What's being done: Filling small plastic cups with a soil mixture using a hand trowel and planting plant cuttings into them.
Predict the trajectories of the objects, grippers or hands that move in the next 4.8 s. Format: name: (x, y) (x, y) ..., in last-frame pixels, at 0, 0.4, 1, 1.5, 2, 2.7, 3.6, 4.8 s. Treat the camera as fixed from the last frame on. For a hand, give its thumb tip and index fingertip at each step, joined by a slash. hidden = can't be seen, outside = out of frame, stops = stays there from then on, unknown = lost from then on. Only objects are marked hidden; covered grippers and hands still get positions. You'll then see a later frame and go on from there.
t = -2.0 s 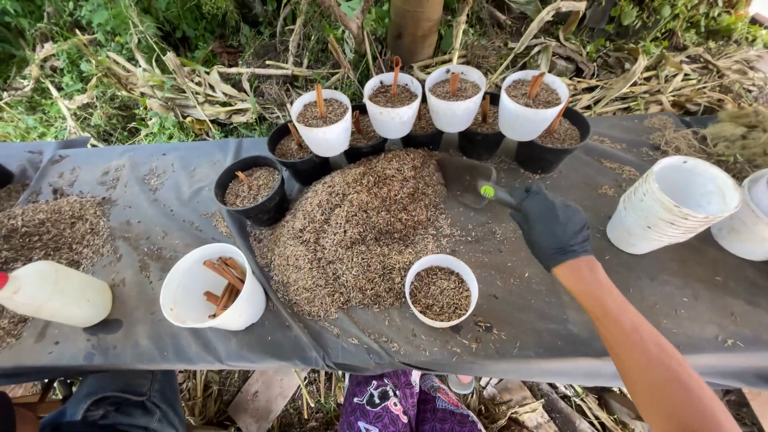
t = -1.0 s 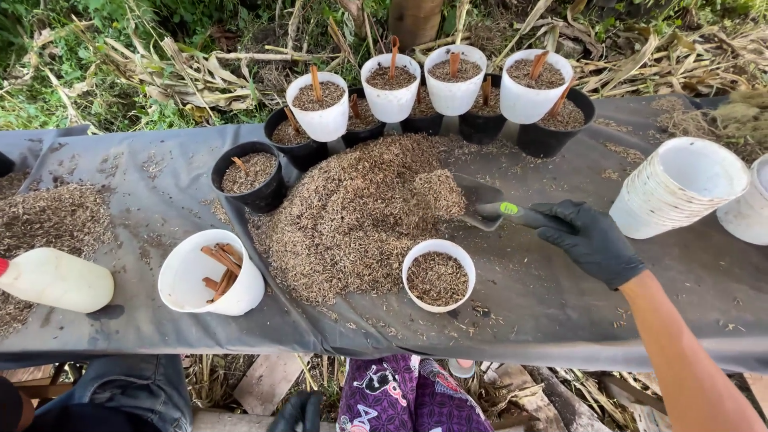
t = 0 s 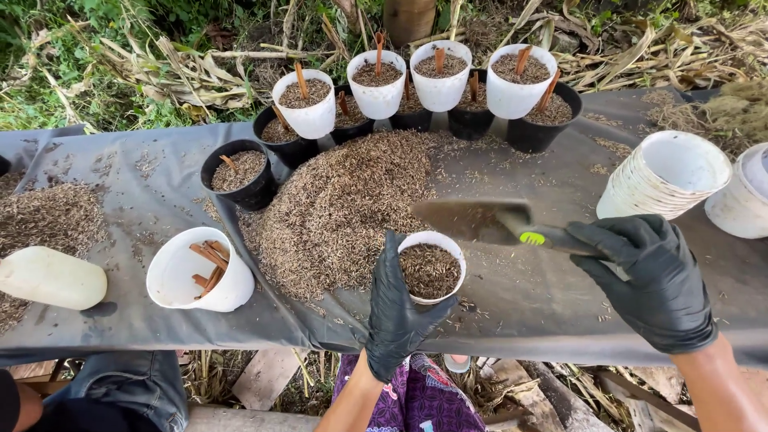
hand trowel with grey and green handle: (526, 236) (529, 220) (519, 221) (451, 217) (479, 214) (532, 260) (527, 214) (524, 217)
white plastic cup of soil mix: (430, 270) (432, 270) (443, 275) (439, 277) (439, 277) (441, 275) (449, 269) (430, 277)
left hand: (456, 293)/(390, 235) (456, 298)/(400, 231) (465, 306)/(417, 239) (375, 232)/(359, 194) (388, 241)/(379, 207) (460, 304)/(394, 232) (464, 306)/(423, 230) (465, 307)/(411, 232)
right hand: (580, 258)/(574, 222) (567, 252)/(569, 225) (556, 250)/(551, 226) (479, 229)/(476, 209) (512, 234)/(506, 211) (597, 281)/(587, 246) (559, 246)/(565, 222) (433, 291)/(428, 257)

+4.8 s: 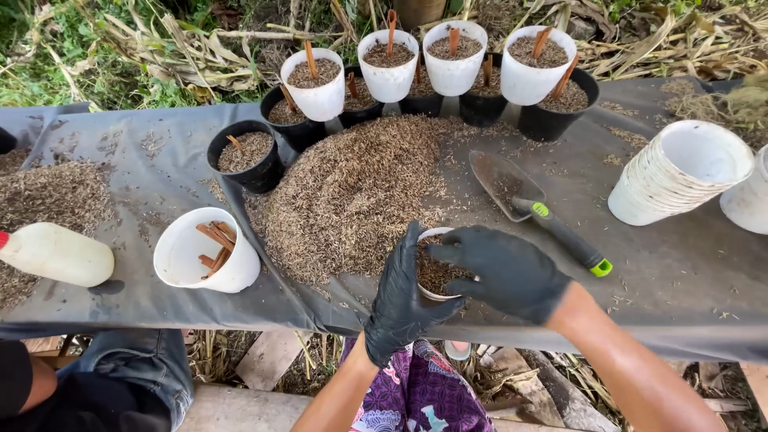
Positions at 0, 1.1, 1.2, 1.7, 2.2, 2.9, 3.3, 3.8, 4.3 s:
left hand: (473, 297)/(422, 218) (443, 307)/(389, 235) (460, 318)/(400, 231) (472, 296)/(415, 224) (467, 296)/(410, 226) (468, 302)/(412, 234) (457, 306)/(448, 271) (449, 299)/(440, 287) (446, 298)/(443, 275)
right hand: (441, 279)/(438, 245) (455, 226)/(450, 202) (461, 252)/(456, 224) (501, 244)/(483, 217) (490, 251)/(470, 220) (501, 284)/(481, 250) (474, 307)/(474, 282) (446, 308)/(454, 283) (445, 312)/(446, 267)

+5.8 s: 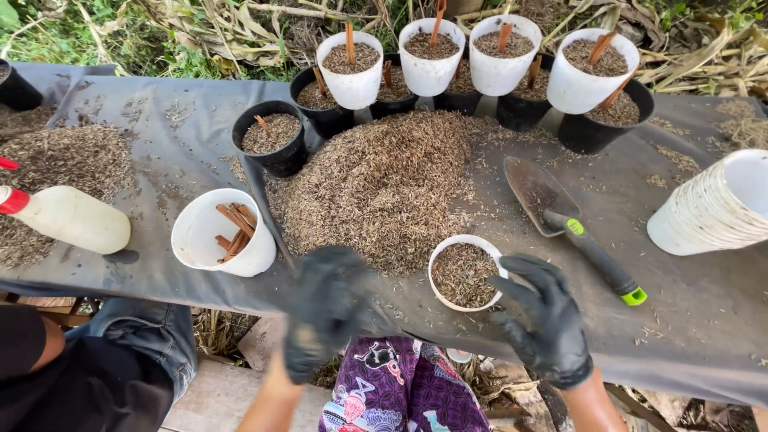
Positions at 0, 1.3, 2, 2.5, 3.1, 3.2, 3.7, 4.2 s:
brown stick cutting: hidden (206, 203) (378, 213) (513, 277) (541, 271) (554, 272) (573, 301) (579, 316)
left hand: (373, 286)/(361, 263) (174, 198)/(177, 193) (341, 219)/(341, 207) (466, 292)/(468, 278) (481, 328)/(484, 282) (484, 312)/(490, 268) (462, 225)/(466, 195) (492, 259)/(488, 258)
right hand: (491, 318)/(490, 275) (532, 286)/(538, 270) (539, 287)/(540, 276) (522, 276)/(523, 267) (535, 266)/(535, 259) (551, 271)/(551, 263) (578, 302)/(582, 291) (582, 316)/(584, 303)

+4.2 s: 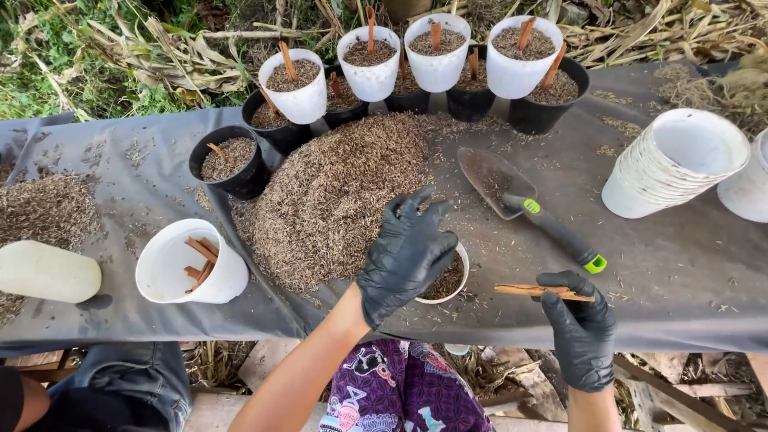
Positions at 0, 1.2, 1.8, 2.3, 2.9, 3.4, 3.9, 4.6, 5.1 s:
white plastic cup of soil mix: (442, 272) (442, 272) (429, 265) (428, 264) (429, 265) (425, 266) (424, 268) stops
brown stick cutting: (542, 292) (451, 259) (445, 258) (439, 255) (436, 262) (432, 266) (426, 268) hidden hidden
left hand: (453, 250)/(448, 249) (447, 306)/(406, 235) (454, 294)/(410, 234) stops
right hand: (545, 292)/(546, 279) (448, 260)/(442, 247) (441, 259)/(437, 249) (427, 258)/(425, 252) (421, 270)/(422, 261) (417, 275)/(427, 263) (411, 276)/(415, 263) (428, 271)/(443, 259) (428, 270)/(443, 262)

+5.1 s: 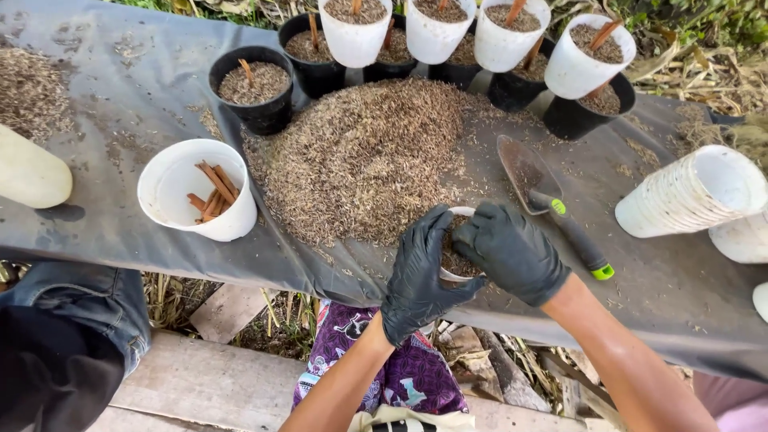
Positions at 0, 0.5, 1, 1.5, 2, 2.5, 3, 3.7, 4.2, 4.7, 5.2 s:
left hand: (486, 280)/(454, 214) (491, 279)/(457, 215) (471, 307)/(464, 269) (470, 293)/(462, 240) (464, 287)/(470, 243) (472, 307)/(467, 265) (462, 293)/(463, 236) (460, 290)/(452, 251) (446, 287)/(445, 271) (452, 306)/(457, 279) (431, 283)/(433, 241)
right hand: (455, 251)/(470, 245) (452, 247)/(467, 240) (470, 314)/(476, 273) (469, 308)/(473, 251) (472, 307)/(470, 254) (469, 310)/(467, 262) (465, 305)/(467, 234) (462, 297)/(463, 235) (460, 304)/(465, 264) (458, 300)/(459, 267) (516, 285)/(524, 269)

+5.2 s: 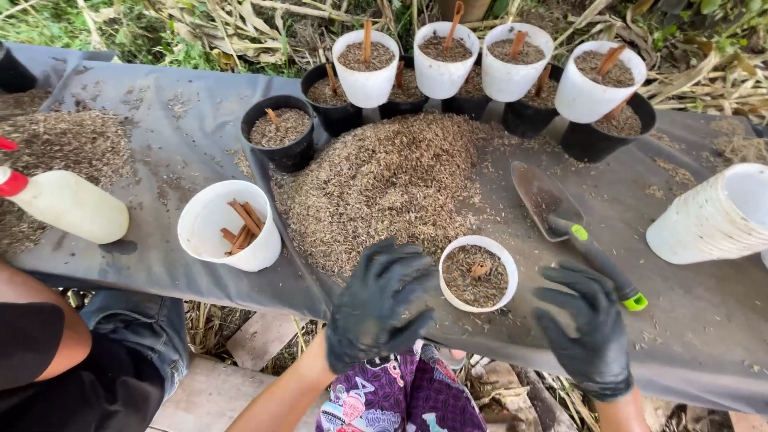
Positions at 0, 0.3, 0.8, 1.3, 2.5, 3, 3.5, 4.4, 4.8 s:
hand trowel with grey and green handle: (576, 230) (576, 230) (576, 230) (576, 230) (576, 230) (576, 230) (578, 231) (517, 188) (525, 201)
left hand: (439, 309)/(438, 267) (252, 210)/(253, 203) (287, 220)/(284, 214) (425, 266)/(427, 227) (404, 266)/(439, 244) (429, 271)/(445, 247) (473, 325)/(476, 280) (385, 297)/(372, 267) (426, 301)/(409, 249)
right hand: (533, 311)/(538, 295) (566, 291)/(575, 298) (555, 295)/(558, 297) (476, 323)/(486, 272) (472, 324)/(481, 267) (474, 324)/(479, 275) (569, 267)/(567, 239) (548, 209)/(552, 192) (548, 232)/(544, 203)

